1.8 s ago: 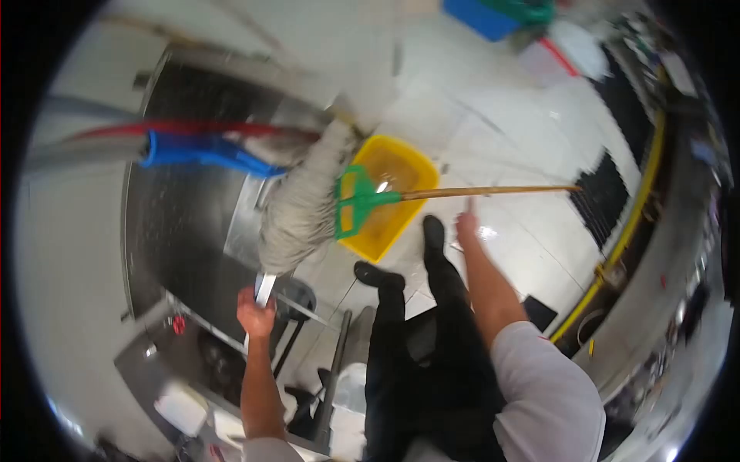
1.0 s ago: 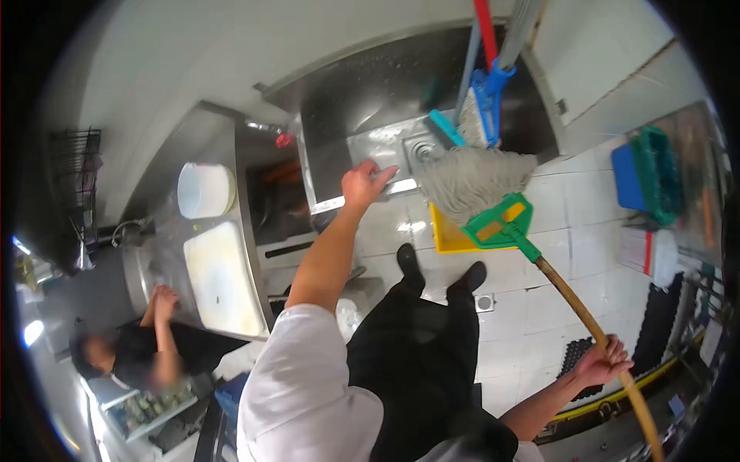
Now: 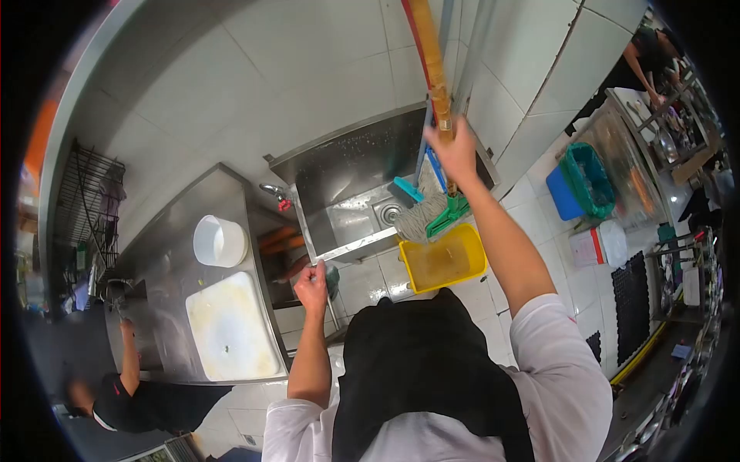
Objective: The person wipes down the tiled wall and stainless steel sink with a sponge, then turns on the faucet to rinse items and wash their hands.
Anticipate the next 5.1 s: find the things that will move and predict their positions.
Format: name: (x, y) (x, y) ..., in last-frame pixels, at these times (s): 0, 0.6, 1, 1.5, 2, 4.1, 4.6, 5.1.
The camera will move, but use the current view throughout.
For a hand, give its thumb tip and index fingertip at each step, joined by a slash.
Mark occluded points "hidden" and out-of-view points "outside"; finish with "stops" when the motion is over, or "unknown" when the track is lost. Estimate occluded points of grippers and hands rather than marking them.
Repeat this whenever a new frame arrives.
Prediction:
string mop with green clamp and wooden handle: (453, 210) (435, 183) (458, 186) (455, 200) (452, 196) (454, 189) stops
gray-green sponge: hidden hidden hidden hidden hidden (390, 174) (398, 166) (374, 137)
left hand: (321, 260)/(319, 272) (324, 285)/(325, 298) (310, 278)/(311, 295) (330, 267)/(333, 284) (331, 265)/(347, 264) (390, 177)/(400, 171) (392, 172)/(404, 166) (369, 148)/(372, 133)
right hand: (427, 131)/(440, 130) (444, 133)/(444, 142) (442, 142)/(441, 148) (455, 143)/(453, 152) (453, 146)/(470, 137) (394, 209)/(400, 214) stops

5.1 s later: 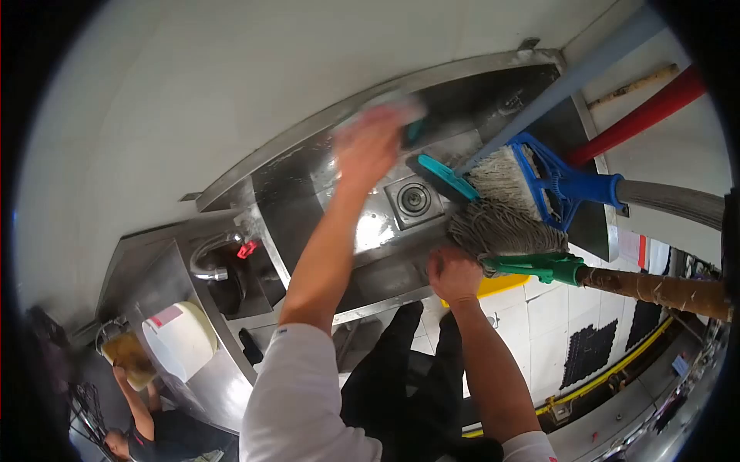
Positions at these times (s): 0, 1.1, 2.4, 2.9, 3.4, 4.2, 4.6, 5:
gray-green sponge: (397, 112) (307, 128) (484, 3) (506, 11) (549, 43) (316, 66) (255, 99) (202, 135)
left hand: (387, 133)/(392, 107) (314, 153)/(321, 117) (468, 7)/outside (502, 42)/(520, 29) (546, 31)/(550, 26) (313, 87)/(337, 47) (260, 116)/(268, 86) (212, 138)/(200, 138)

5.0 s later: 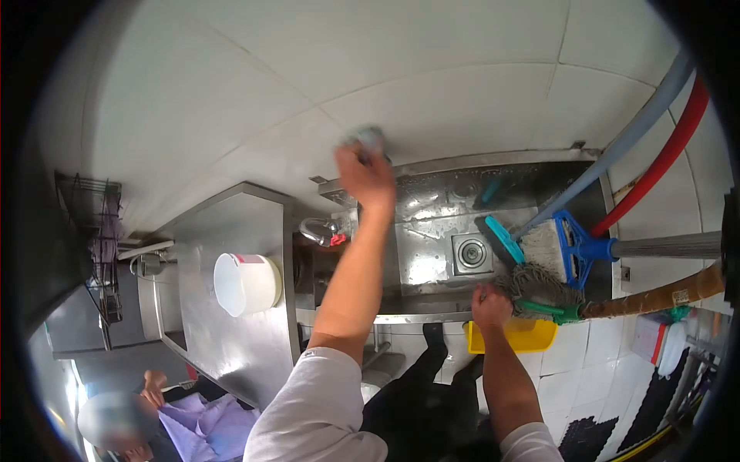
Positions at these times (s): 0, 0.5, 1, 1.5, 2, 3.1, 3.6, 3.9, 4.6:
gray-green sponge: (368, 142) (366, 164) (340, 169) (249, 140) (235, 167) hidden (95, 146) (67, 147) hidden
left hand: (373, 147)/(367, 143) (354, 147)/(351, 162) (305, 156)/(314, 159) (284, 165)/(266, 155) (217, 163)/(224, 160) unknown

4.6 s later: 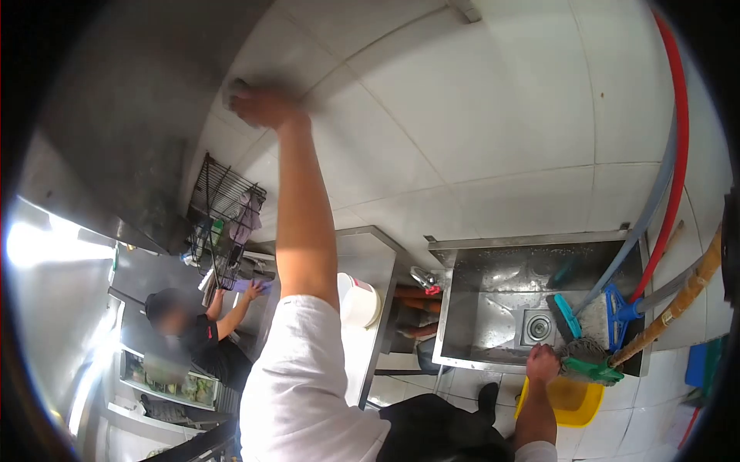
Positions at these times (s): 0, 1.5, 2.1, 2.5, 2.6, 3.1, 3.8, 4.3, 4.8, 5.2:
gray-green sponge: (237, 94) (606, 128) (632, 93) (644, 195) (643, 214) (614, 173) (547, 129) (551, 92) (585, 9) (615, 213)
left hand: (279, 80)/(248, 87) (599, 155)/(618, 129) (632, 138)/(652, 121) (637, 212)/(652, 197) (625, 229)/(641, 216) (595, 187)/(621, 179) (536, 155)/(557, 141) (546, 122)/(573, 100) (595, 42)/(603, 19) (614, 209)/(622, 201)

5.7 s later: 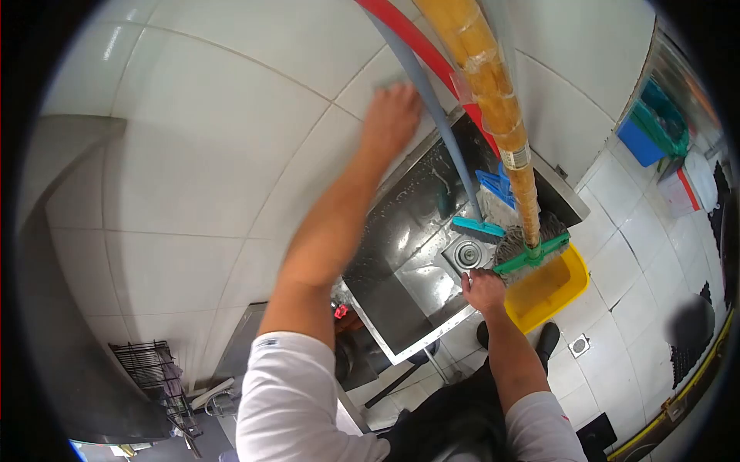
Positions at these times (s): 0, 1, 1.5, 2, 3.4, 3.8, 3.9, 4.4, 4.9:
gray-green sponge: (398, 91) (382, 189) (329, 344) (279, 371) (289, 371) (342, 350) (387, 307) (426, 295) hidden
white plastic tub: (302, 379) (302, 379) (302, 379) (265, 402) (271, 375) (305, 359) (353, 321) (414, 299) (421, 304)
left hand: (409, 108)/(410, 96) (383, 207)/(384, 189) (321, 366)/(316, 360) (267, 384)/(258, 379) (298, 383)/(294, 386) (329, 394)/(324, 386) (373, 349)/(371, 343) (427, 308)/(427, 304) (337, 282)/(348, 271)
right hand: (466, 273)/(473, 278) (461, 276)/(473, 277) (458, 324)/(458, 318) (482, 337)/(481, 332) (338, 301)/(339, 298) (341, 281)/(354, 280) (372, 258)/(383, 257) (424, 263)/(426, 260) (351, 280)/(347, 284)

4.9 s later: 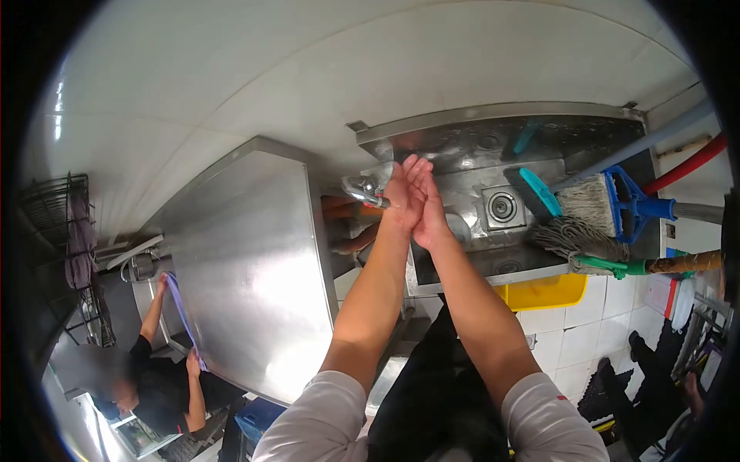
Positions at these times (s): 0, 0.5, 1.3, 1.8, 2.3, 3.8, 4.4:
left hand: (396, 161)/(417, 155) (402, 181)/(422, 181) (376, 197)/(371, 195) (388, 173)/(406, 169) (414, 166)/(419, 163) (412, 175)/(411, 165) (382, 180)/(398, 171)
right hand: (430, 172)/(411, 171) (411, 172)/(411, 171) (397, 195)/(397, 189) (400, 179)/(410, 167) (366, 175)/(370, 171) (592, 311)/(591, 301) (596, 387)/(597, 380)

